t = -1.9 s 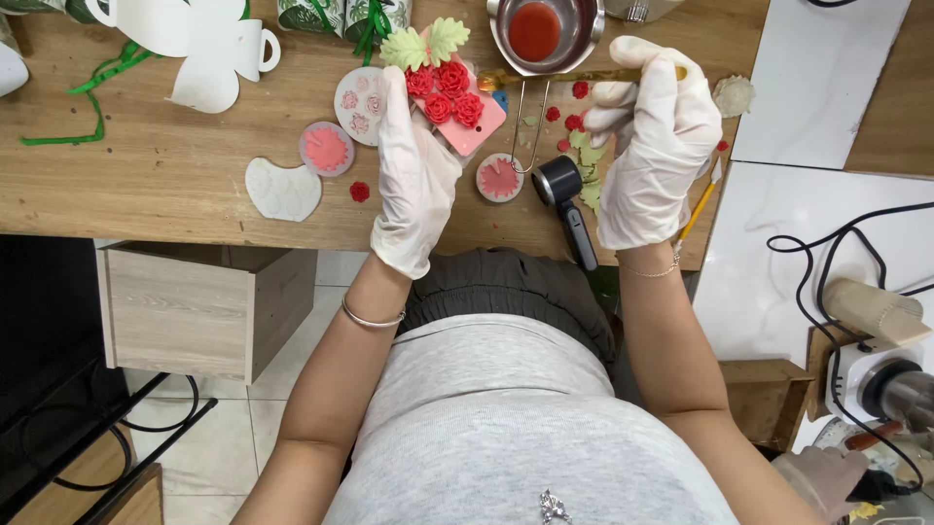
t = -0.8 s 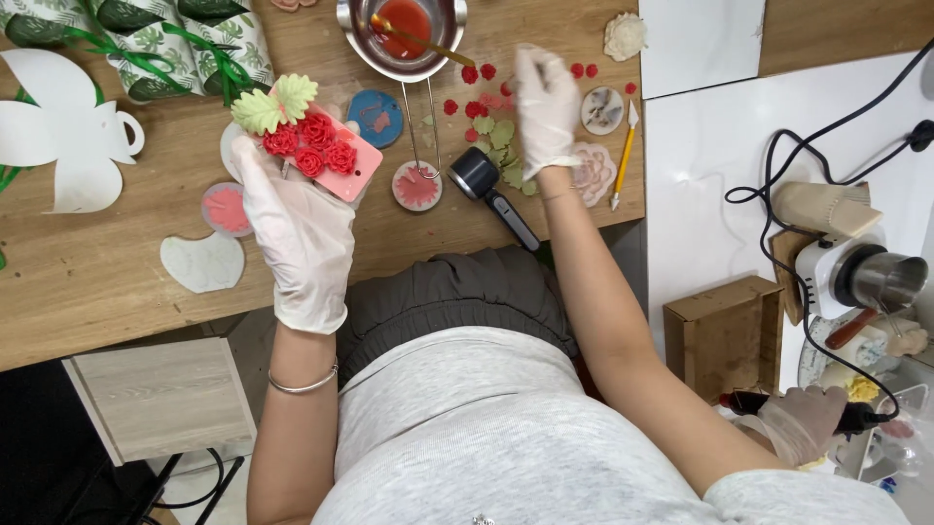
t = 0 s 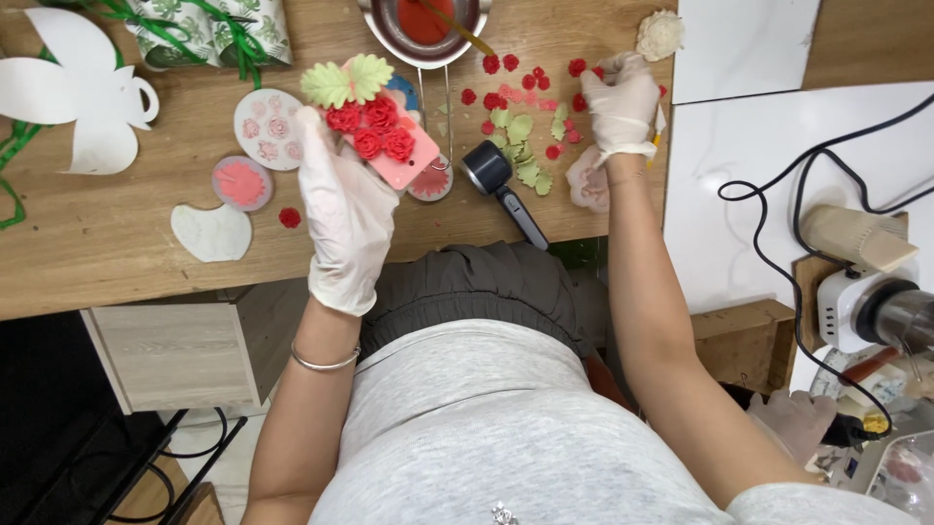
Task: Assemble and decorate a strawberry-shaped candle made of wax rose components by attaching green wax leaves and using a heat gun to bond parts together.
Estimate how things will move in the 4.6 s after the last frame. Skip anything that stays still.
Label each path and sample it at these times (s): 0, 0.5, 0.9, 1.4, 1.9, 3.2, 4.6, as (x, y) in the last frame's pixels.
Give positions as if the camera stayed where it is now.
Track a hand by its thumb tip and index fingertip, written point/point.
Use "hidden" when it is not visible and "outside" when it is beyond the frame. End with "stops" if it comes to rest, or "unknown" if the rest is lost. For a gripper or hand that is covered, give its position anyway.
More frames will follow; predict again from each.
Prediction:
pink wax tablet with red roses and green leaves: (376, 127) (399, 125) (403, 128) (404, 128) (402, 125) (409, 128) (356, 132)
small red wax rose: (597, 71) (440, 116) (433, 125) (429, 125) (431, 126) (439, 132) (385, 123)
left hand: (296, 120)/(350, 78) (320, 119)/(387, 77) (332, 131)/(373, 84) (405, 144)/(387, 98) (412, 150)/(385, 98) (416, 155)/(392, 102) (251, 129)/(330, 83)
right hand: (584, 72)/(600, 67) (439, 124)/(437, 103) (441, 126)/(438, 112) (437, 131)/(436, 115) (441, 135)/(441, 120) (449, 136)/(451, 128) (487, 33)/(501, 27)

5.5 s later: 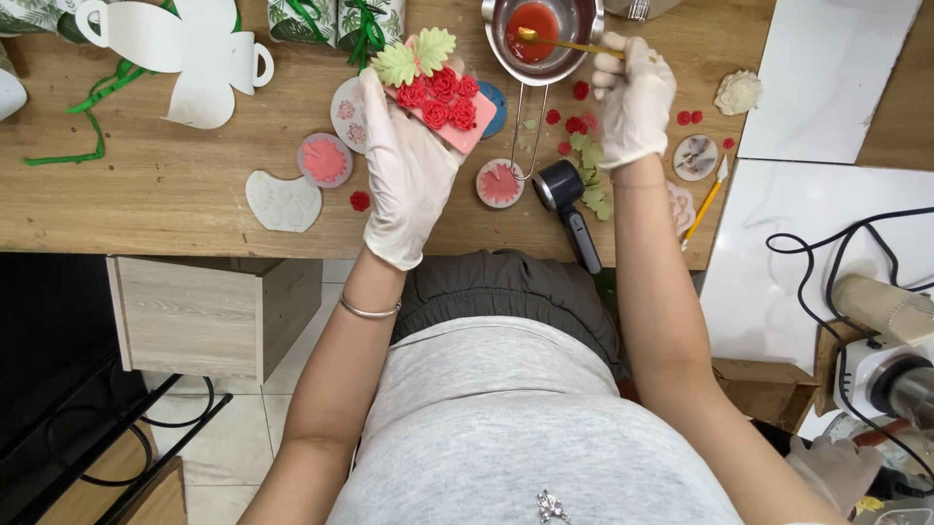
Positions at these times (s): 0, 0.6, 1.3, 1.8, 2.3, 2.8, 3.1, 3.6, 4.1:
pink wax tablet with red roses and green leaves: (441, 96) (450, 68) (438, 75) (429, 79) (445, 84) (463, 89) (491, 89) stops
long gold spoon: (584, 47) (552, 115) (611, 60) (593, 43) stops
small red wax rose: (467, 88) (478, 53) (465, 61) (458, 65) (472, 74) (490, 78) (516, 79) stops
red wax rose: (655, 131) (655, 131) (655, 131) (655, 131) (655, 131) (655, 131) (663, 133) (536, 139) (520, 138)
left hand: (361, 79)/(414, 35) (371, 61)/(431, 19) (357, 70)/(411, 20) (354, 68)/(406, 29) (372, 69)/(426, 38) (392, 67)/(438, 40) (416, 72)/(469, 37) (425, 80)/(473, 36) (426, 87)/(477, 43)
right hand: (635, 36)/(609, 42) (626, 100)/(589, 102) (699, 59)/(657, 61) (625, 69)/(630, 48) (671, 124)/(687, 94) (636, 146)/(650, 116) (648, 130)/(669, 127) (542, 142)/(540, 133) (526, 143)/(532, 140)

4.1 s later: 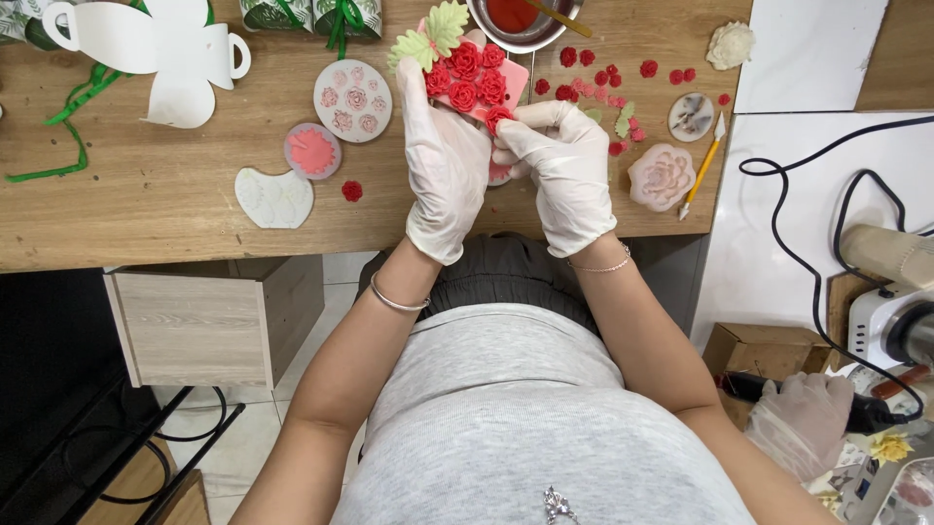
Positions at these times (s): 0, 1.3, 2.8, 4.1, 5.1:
pink wax tablet with red roses and green leaves: (467, 76) (483, 85) (489, 99) (450, 97) (402, 67)
long gold spoon: (560, 17) (560, 17) (560, 17) hidden (574, 4)
small red wax rose: (492, 55) (516, 73) (519, 101) (479, 96) (434, 53)
red wax rose: (498, 118) hidden (484, 143) (451, 144) (412, 111)
left hand: (395, 72)/(446, 20) (491, 125)/(456, 49) (468, 111)/(484, 56) (430, 111)/(435, 54) (328, 44)/(376, 10)
right hand: (507, 122)/(514, 119) (502, 129)/(545, 120) (535, 130)/(528, 114) outside outside

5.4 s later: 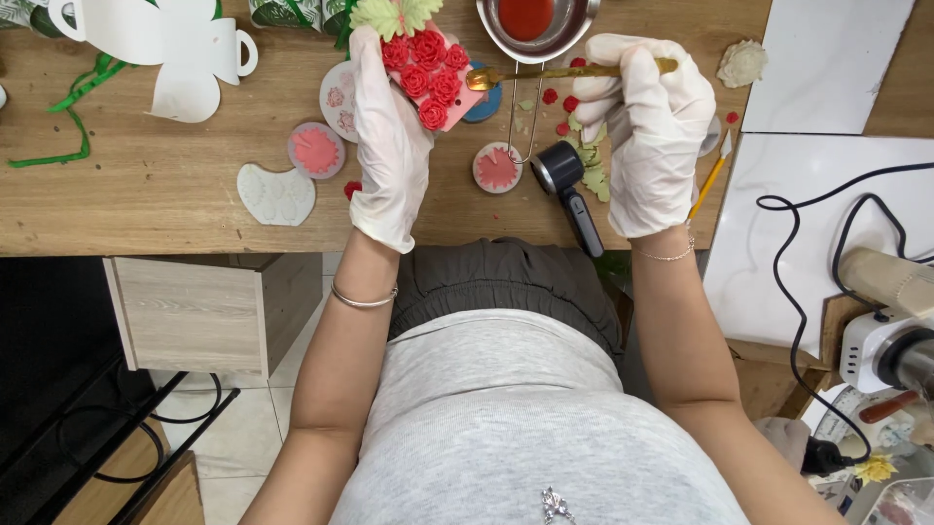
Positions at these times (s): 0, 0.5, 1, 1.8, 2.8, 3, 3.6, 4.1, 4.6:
pink wax tablet with red roses and green leaves: (423, 67) (426, 68) (410, 80) (429, 86) (433, 94) (429, 91) (452, 88) (478, 99) (478, 97)
long gold spoon: (569, 73) (577, 89) (598, 9) (568, 1) stops
small red wax rose: (455, 57) (458, 57) (441, 72) (460, 80) (462, 88) (459, 87) (481, 86) (504, 94) (505, 101)
red wax rose: (432, 114) (436, 113) (418, 126) (436, 132) (438, 141) (434, 139) (455, 138) (473, 145) (476, 152)
red wax rose: (571, 105) (571, 105) (571, 105) (571, 105) (571, 105) (571, 105) (570, 94) (520, 123) (519, 130)
left hand: (362, 48)/(402, 18) (365, 51)/(395, 9) (346, 60)/(395, 29) (367, 59)/(410, 19) (378, 73)/(419, 36) (372, 75)/(411, 34) (395, 63)/(449, 45) (418, 76)/(467, 46) (494, 109)/(459, 62)
right hand: (645, 51)/(609, 52) (622, 77)/(599, 75) outside/(600, 3) (566, 94)/(581, 80) (578, 73)/(594, 56) (563, 85)/(585, 49) (561, 104)/(580, 78) (500, 136)/(538, 119) (497, 148)/(530, 109)

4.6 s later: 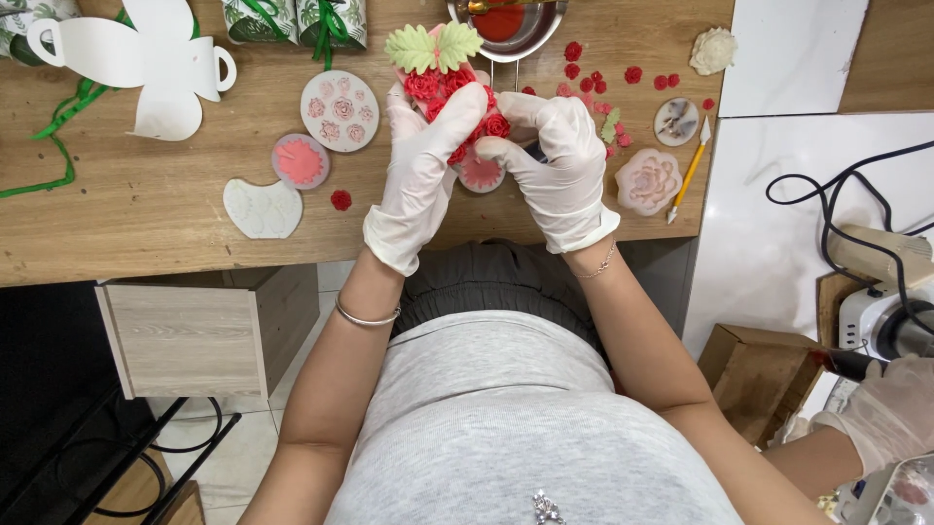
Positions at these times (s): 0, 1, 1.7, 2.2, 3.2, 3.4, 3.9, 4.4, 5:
pink wax tablet with red roses and green leaves: (452, 96) (453, 102) (457, 106) (470, 98) (401, 91) (398, 84) (377, 65) (386, 49) (389, 50)
long gold spoon: (514, 3) (514, 3) hidden hidden (558, 6) (555, 12) (553, 21) (498, 82) (502, 88)
small red wax rose: (480, 98) (482, 112) (486, 113) (497, 108) (428, 91) (424, 82) (404, 52) (409, 29) (411, 30)
red wax rose: (455, 152) hidden (446, 155) (458, 152) (401, 140) (398, 133) (390, 111) (401, 94) (405, 94)
red wax rose: (495, 127) hidden (489, 143) (504, 139) (441, 117) (438, 109) (427, 77) (435, 55) (437, 54)
left hand: (469, 107)/(432, 62) (493, 136)/(444, 70) (439, 86)/(446, 66) (445, 121)/(454, 63) (357, 92)/(382, 50) (356, 99)/(356, 47) (304, 66)/(343, 22) (318, 48)/(346, 9) (325, 58)/(344, 11)
right hand: (475, 146)/(505, 105) (589, 107)/(606, 91) (501, 129)/(501, 116) (534, 94)/(512, 89) outside/(586, 0) outside (648, 1)/(612, 7) (603, 41)/(565, 53) (600, 60)/(569, 62)

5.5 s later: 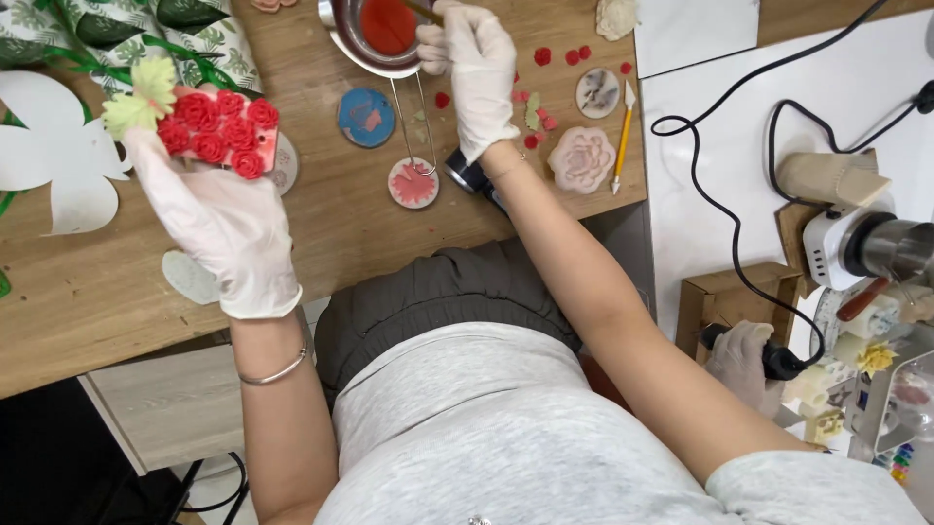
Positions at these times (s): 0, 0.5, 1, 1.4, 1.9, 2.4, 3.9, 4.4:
pink wax tablet with red roses and green leaves: (204, 125) (226, 123) (307, 117) (341, 105) (323, 108) (301, 116) (337, 107) (337, 111)
long gold spoon: (435, 16) (406, 32) stops
small red wax rose: (229, 104) (251, 105) (331, 101) (365, 89) (345, 87) (322, 97) (357, 88) (356, 93)
red wax rose: (248, 163) (265, 164) (333, 159) (364, 149) (351, 153) (328, 158) (361, 151) (358, 157)
red wax rose: (263, 114) (283, 118) (359, 117) (392, 108) (375, 105) (349, 112) (384, 105) hidden
tiny red wax rose: (572, 57) (572, 57) (560, 62) (440, 116) (428, 117) hidden (528, 65) (528, 65)
tiny red wax rose: (486, 75) (486, 75) (486, 75) (486, 75) (486, 75) (500, 79) (386, 133) (382, 138)
left hand: (140, 150)/(155, 106) (148, 148)/(182, 101) (231, 122)/(267, 84) (278, 113)/(297, 61) (268, 135)/(277, 80) (232, 134)/(256, 87) (283, 142)/(290, 87) (278, 139)/(296, 82)
right hand: (460, 9)/(443, 9) (570, 54)/(581, 33) (549, 70)/(566, 59) (451, 129)/(462, 112) (443, 119)/(459, 108) (502, 87)/(514, 59) (403, 137)/(403, 122) (397, 140)/(391, 127)

